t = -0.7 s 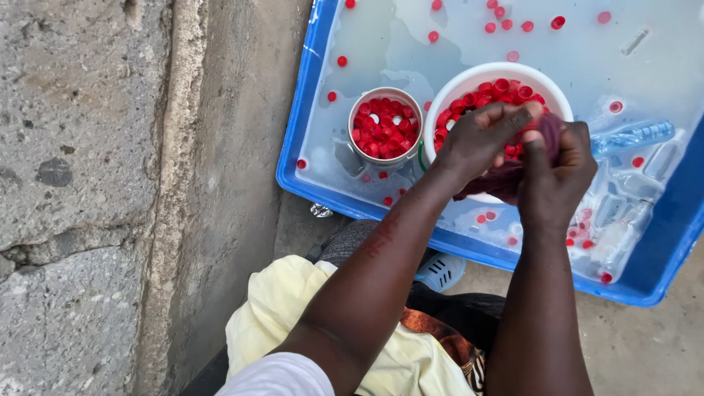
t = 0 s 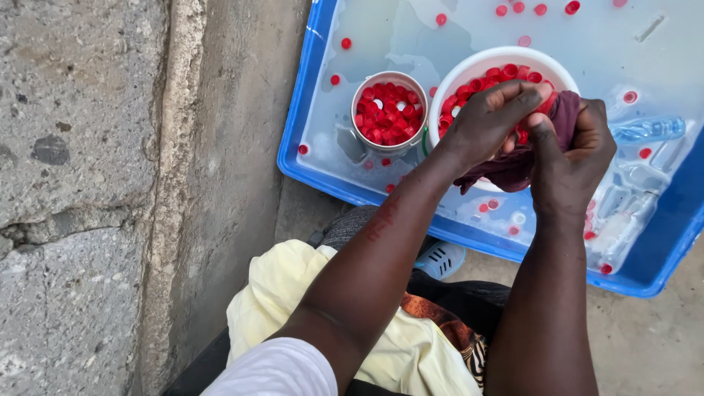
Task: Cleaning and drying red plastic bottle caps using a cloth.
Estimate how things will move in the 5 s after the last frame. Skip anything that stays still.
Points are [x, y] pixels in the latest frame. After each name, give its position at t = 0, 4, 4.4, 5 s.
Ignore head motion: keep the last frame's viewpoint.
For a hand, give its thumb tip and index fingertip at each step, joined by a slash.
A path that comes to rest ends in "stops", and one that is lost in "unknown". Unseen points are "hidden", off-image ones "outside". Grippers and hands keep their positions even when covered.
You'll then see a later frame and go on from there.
maroon cloth: [533, 148] hidden [503, 165] [489, 122]
handful of red caps with one green cap: [535, 110] [518, 124] [500, 124] [466, 102]
left hand: [542, 91]/[549, 108] [517, 89]/[528, 107] [517, 95]/[522, 106] [479, 59]/[499, 89]

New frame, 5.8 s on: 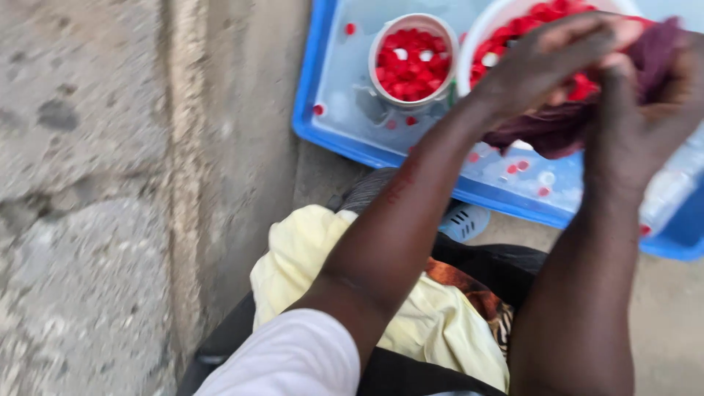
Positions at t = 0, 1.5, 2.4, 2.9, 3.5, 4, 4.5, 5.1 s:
maroon cloth: [588, 110] [638, 88] [617, 109] [606, 121] [586, 121] [618, 99] [641, 58] [626, 102]
handful of red caps with one green cap: [600, 61] [587, 33] [644, 67] [608, 74] [596, 69] [628, 28] [605, 12] [606, 26]
left hand: [615, 38]/[632, 32] [583, 4]/outside [671, 51]/[636, 77] [638, 41]/[595, 79] [627, 33]/[591, 59] outside/[649, 20] outside [617, 10]/outside
right hand: [613, 53]/[641, 82] [646, 52]/[672, 33] unknown

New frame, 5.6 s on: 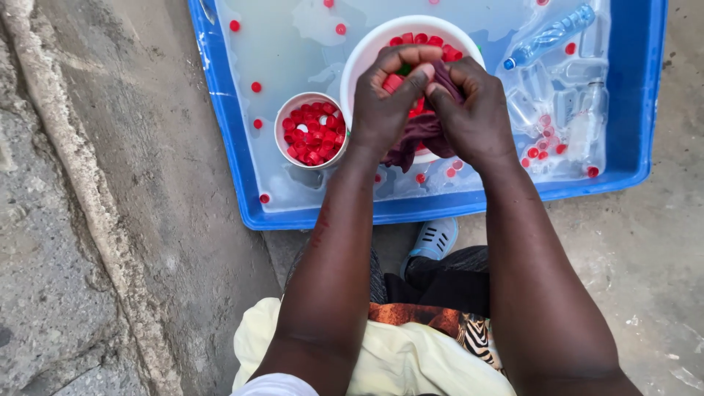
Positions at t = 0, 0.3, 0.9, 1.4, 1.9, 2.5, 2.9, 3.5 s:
maroon cloth: [429, 119] [428, 125] [438, 126] [433, 88] [448, 127] [445, 115] [476, 101] [458, 109]
handful of red caps with one green cap: [401, 86] [401, 84] [404, 80] [400, 67] [416, 87] [418, 79] [407, 70] [403, 72]
left hand: [428, 70]/[437, 54] [431, 63]/[437, 54] [427, 64]/[436, 57] [374, 51]/[396, 29] [406, 45]/[438, 39] [439, 60]/[443, 38] [386, 52]/[415, 18] [393, 48]/[408, 34]
right hand: [432, 86]/[433, 98] [437, 81]/[424, 61] [442, 99]/[428, 84] [397, 103]/[428, 99] [435, 87]/[454, 83] [449, 74]/[441, 68] [499, 46]/[491, 43] [441, 75]/[466, 80]

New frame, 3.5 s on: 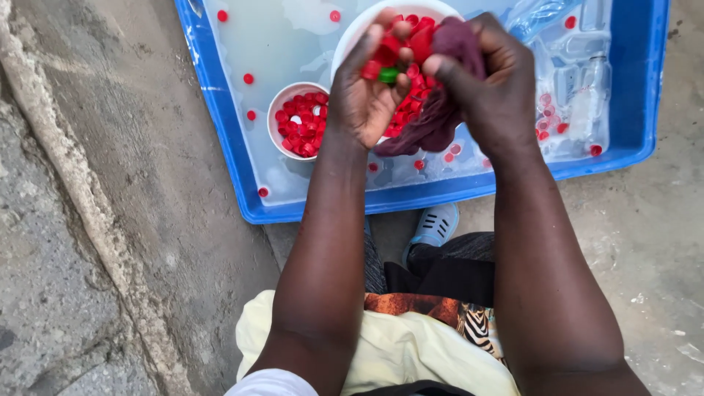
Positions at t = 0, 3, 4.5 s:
maroon cloth: [444, 93] [471, 91] [440, 90]
handful of red bottle caps: hidden [397, 80] [400, 65]
left hand: [377, 32]/[393, 17] [398, 53]/[417, 42] [388, 36]/[413, 29]
right hand: [425, 59]/[452, 63] [471, 36]/[487, 32] [453, 51]/[438, 26]

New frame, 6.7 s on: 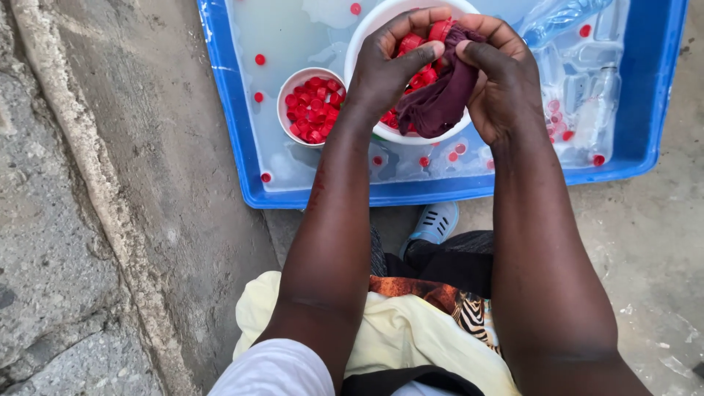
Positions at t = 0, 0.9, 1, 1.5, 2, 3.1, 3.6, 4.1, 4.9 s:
maroon cloth: [444, 93] [452, 98] [434, 96] [437, 94] [433, 96] [463, 78] [452, 60] [444, 94] [440, 98]
handful of red bottle caps: [420, 46] [437, 45] [426, 48] [432, 45] [429, 41] [434, 60] [419, 56] [438, 36] [434, 47]
left hand: [441, 48]/[447, 16] [442, 33]/[453, 18] [428, 19]/[429, 44] [431, 22]/[424, 42] [424, 17]/[421, 48] [442, 35]/[453, 37] [425, 21]/[440, 24] [436, 25]/outside [432, 26]/[441, 27]
right hand: [462, 51]/[468, 23] [469, 43]/[471, 26] [447, 46]/[446, 36] [458, 51]/[455, 35] [454, 53]/[447, 37] [497, 36]/[488, 30] [438, 43]/[440, 18] [453, 41]/[472, 10] [454, 52]/[462, 17]

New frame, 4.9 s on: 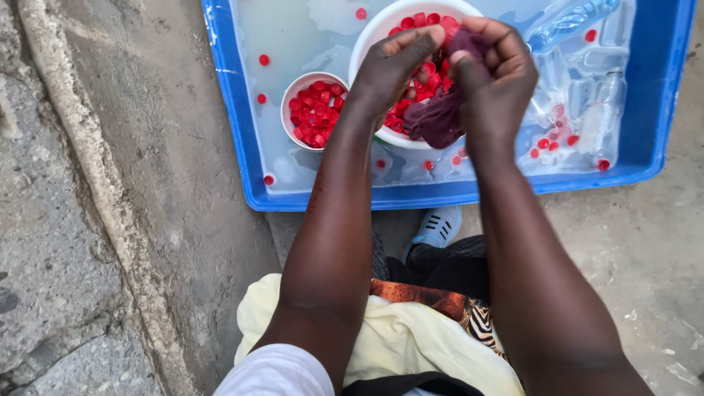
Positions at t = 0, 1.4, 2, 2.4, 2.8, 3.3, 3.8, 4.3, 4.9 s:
maroon cloth: [444, 105] [452, 84] [474, 88] [475, 85] [457, 98] [452, 96] [457, 91] [457, 93] [460, 101]
handful of red bottle caps: [438, 53] [421, 56] [437, 74] [424, 62] [446, 53] [435, 63] [436, 46] [440, 52] [449, 51]
left hand: [436, 32]/[445, 33] [408, 11]/[444, 15] [445, 33]/[465, 46] [429, 22]/[450, 39] [454, 33]/[464, 13] [448, 22]/[457, 21] [434, 16]/[452, 8] [437, 18]/[451, 31] [446, 29]/[451, 6]
right hand: [458, 58]/[466, 24] [437, 53]/[466, 41] [493, 39]/[490, 23] [512, 11]/[508, 15] [473, 31]/[487, 27] [464, 40]/[449, 22] [476, 34]/[463, 30] [465, 39]/[457, 35] [473, 40]/[465, 40]

